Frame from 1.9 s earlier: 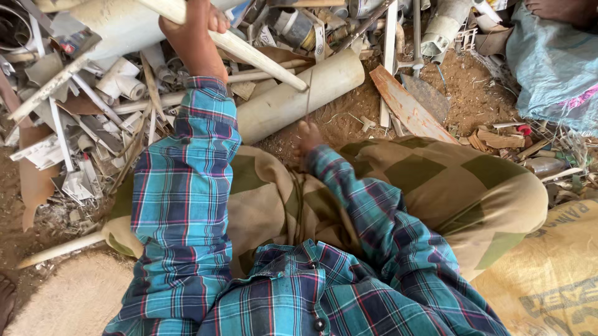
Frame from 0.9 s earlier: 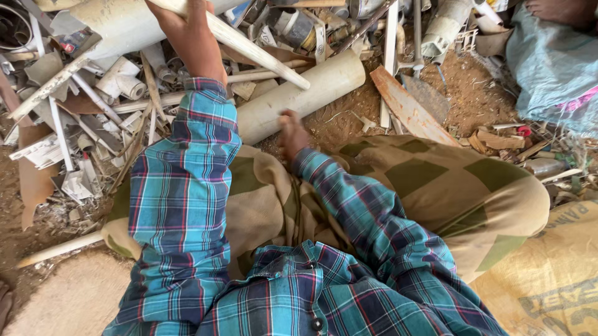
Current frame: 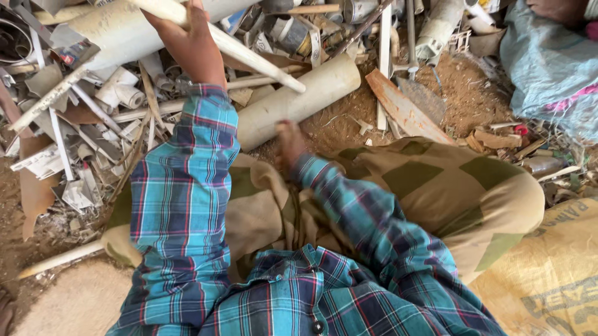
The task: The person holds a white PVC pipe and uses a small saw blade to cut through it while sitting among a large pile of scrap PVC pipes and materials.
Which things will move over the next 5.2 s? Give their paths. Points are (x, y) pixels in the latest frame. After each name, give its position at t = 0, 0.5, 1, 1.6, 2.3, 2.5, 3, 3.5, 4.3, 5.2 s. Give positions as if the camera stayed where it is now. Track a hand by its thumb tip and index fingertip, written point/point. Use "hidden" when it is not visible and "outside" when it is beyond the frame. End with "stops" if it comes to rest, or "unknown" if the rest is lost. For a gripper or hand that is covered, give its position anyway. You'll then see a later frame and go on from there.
long thin white PVC pipe: (222, 41) (228, 43) (225, 42) (228, 45) (130, 19) (140, 22) (205, 26) (74, 64) (94, 40) (106, 73)
thin reddish saw blade: (285, 89) (259, 78) (304, 93) (266, 78) (258, 76) (261, 86) (267, 113) (278, 72) (289, 97) (285, 90)
left hand: (193, 1)/outside (199, 3)/outside outside outside (192, 19)/(166, 6) (178, 10)/outside (235, 33)/(219, 25) (196, 52)/(185, 50) (206, 43)/(192, 41) (204, 42)/(193, 34)
right hand: (280, 125)/(279, 123) (273, 123)/(270, 117) (292, 122)/(286, 128) (273, 124)/(269, 124) (291, 125)/(290, 120) (304, 118)/(304, 117) (275, 130)/(276, 117) (289, 125)/(291, 113) (291, 132)/(293, 126) (292, 132)/(298, 121)

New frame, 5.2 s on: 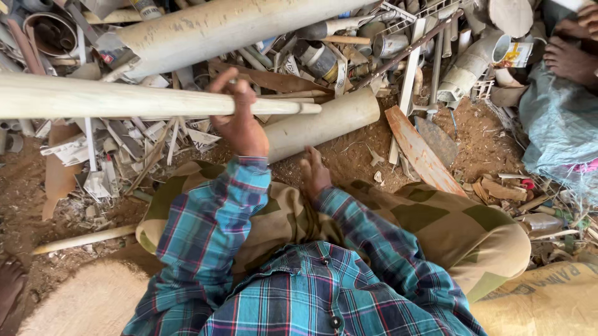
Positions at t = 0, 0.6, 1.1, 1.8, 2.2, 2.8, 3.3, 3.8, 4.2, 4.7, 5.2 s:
long thin white PVC pipe: (154, 102) (159, 73) (177, 63) (207, 53) (196, 50) (218, 54) (196, 57) (198, 56) (207, 54) (209, 53) (201, 56)
thin reddish saw blade: (304, 117) (326, 116) (296, 110) (295, 111) (294, 111) (298, 112) (325, 128) (286, 112) (300, 116) (316, 121) hidden
left hand: (242, 82)/(233, 73) (250, 68)/(244, 61) (270, 72)/(269, 66) (246, 46)/(243, 40) (243, 55)/(225, 32) (251, 49)/(234, 30) (261, 53)/(253, 39) (241, 46)/(237, 40) (246, 44)/(242, 38) (246, 42)/(242, 36) (243, 49)/(241, 44)
right hand: (306, 157)/(312, 146) (319, 153)/(318, 150) (308, 157)/(306, 141) (303, 161)/(306, 148) (306, 158)/(308, 146) (305, 161)/(306, 151) (313, 159)/(311, 159) (300, 165)/(299, 153) (302, 162)/(304, 152) (311, 153)/(312, 148) (306, 162)/(308, 155)

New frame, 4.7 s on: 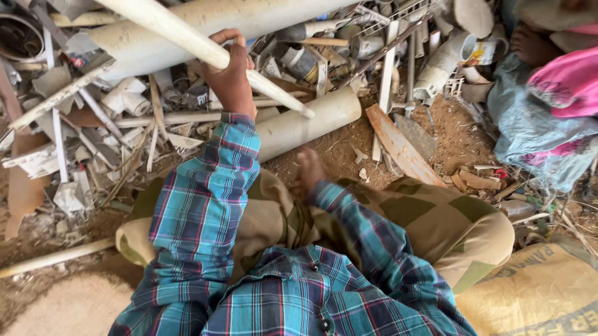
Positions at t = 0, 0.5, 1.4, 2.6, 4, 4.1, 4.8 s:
long thin white PVC pipe: (206, 50) (198, 53) (211, 51) (198, 55) (194, 42) (178, 34) (194, 38)
thin reddish saw blade: (306, 121) hidden hidden (282, 112) (314, 121) (297, 122) (294, 121)
left hand: (242, 41)/(238, 35) (239, 48)/(236, 43) (252, 49)/(251, 40) (237, 46)/(233, 40) (272, 56)/(267, 49) (276, 58)/(273, 52) (271, 56)/(267, 50)
right hand: (301, 152)/(301, 148) (296, 161)/(297, 155) (292, 156)/(294, 146) (292, 158)/(295, 146) (301, 148)/(290, 159) (296, 143)/(289, 158) (293, 151)/(290, 149)

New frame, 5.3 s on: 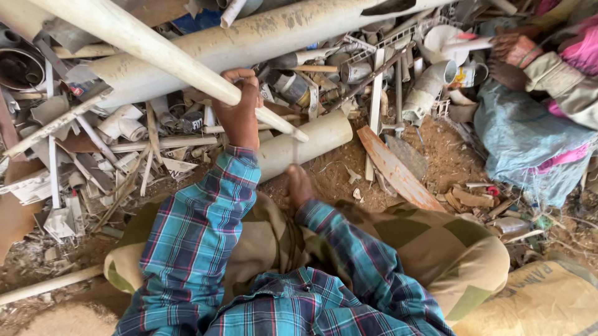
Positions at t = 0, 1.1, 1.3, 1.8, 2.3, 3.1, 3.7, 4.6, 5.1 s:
long thin white PVC pipe: (182, 65) (185, 73) (184, 75) (202, 80) (203, 83) (219, 85) (212, 81) (198, 77) (205, 82)
thin reddish saw blade: (295, 142) (280, 129) (277, 127) (302, 145) (282, 141) (287, 142) (279, 115) (298, 140) (280, 132)
right hand: (292, 167)/(286, 173) (291, 170)/(292, 171) (281, 175)/(284, 162) (290, 172)/(287, 169) (281, 176)/(281, 166) (285, 175)/(286, 167) (278, 175)/(284, 159) (289, 163)/(289, 159) (278, 172)/(281, 156)

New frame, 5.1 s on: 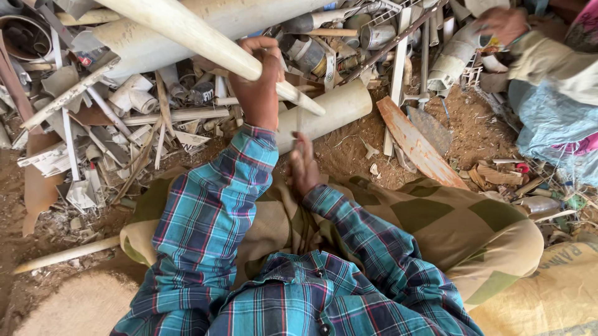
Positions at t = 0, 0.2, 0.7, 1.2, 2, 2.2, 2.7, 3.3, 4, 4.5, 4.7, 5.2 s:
long thin white PVC pipe: (220, 50) (208, 47) (216, 49) (208, 48) (223, 51) (210, 48) (222, 53) (218, 52) (223, 57) (213, 57) (217, 58) (245, 62)
thin reddish saw blade: (299, 107) (309, 112) (309, 114) (306, 109) (309, 112) (310, 113) (311, 115) (311, 116) (311, 117) (296, 108) (319, 115) (302, 78)
left hand: (277, 50)/(272, 44) (272, 48)/(267, 41) (270, 49)/(266, 43) (271, 47)/(266, 42) (269, 45)/(266, 40) (265, 43)/(261, 38) (261, 43)/(257, 37) (247, 36)/(242, 32) (247, 40)/(239, 33) (246, 40)/(240, 32) (250, 40)/(247, 36) (288, 67)/(288, 61)
right hand: (296, 150)/(299, 133) (304, 143)/(307, 134) (300, 146)/(303, 135) (299, 144)/(308, 130) (294, 150)/(301, 131) (297, 147)/(306, 130) (300, 145)/(305, 136) (293, 154)/(295, 140) (304, 143)/(301, 139) (298, 146)/(298, 132) (308, 145)/(309, 140) (309, 139)/(305, 129)

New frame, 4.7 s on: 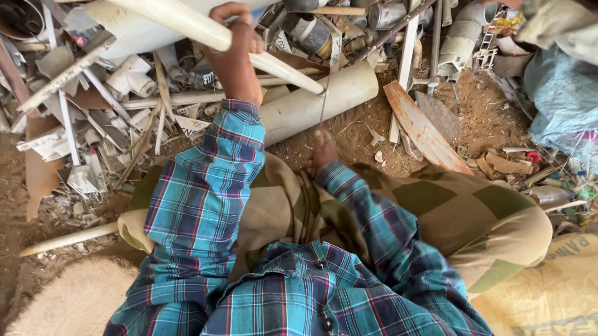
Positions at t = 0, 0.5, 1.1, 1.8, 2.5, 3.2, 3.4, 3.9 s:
long thin white PVC pipe: (217, 37) (246, 41) (246, 36) (249, 34) (249, 34) (247, 33) (246, 38) (224, 33)
thin reddish saw blade: (324, 101) (307, 61) (331, 94) (329, 91) (329, 93) (318, 103) (310, 99) hidden
left hand: (252, 18)/(248, 13) (291, 47)/(292, 40) (284, 39)/(286, 35) (288, 38)/(290, 32) (290, 39)/(291, 33) (271, 18)/(271, 10) (261, 13)/(260, 9) (241, 6)/(238, 3)
right hand: (313, 131)/(315, 126) (314, 125)/(310, 115) (319, 119)/(317, 113) (321, 114)/(320, 109) (318, 117)/(318, 112) (309, 126)/(307, 126) (304, 129)/(302, 121) (301, 131)/(302, 119)

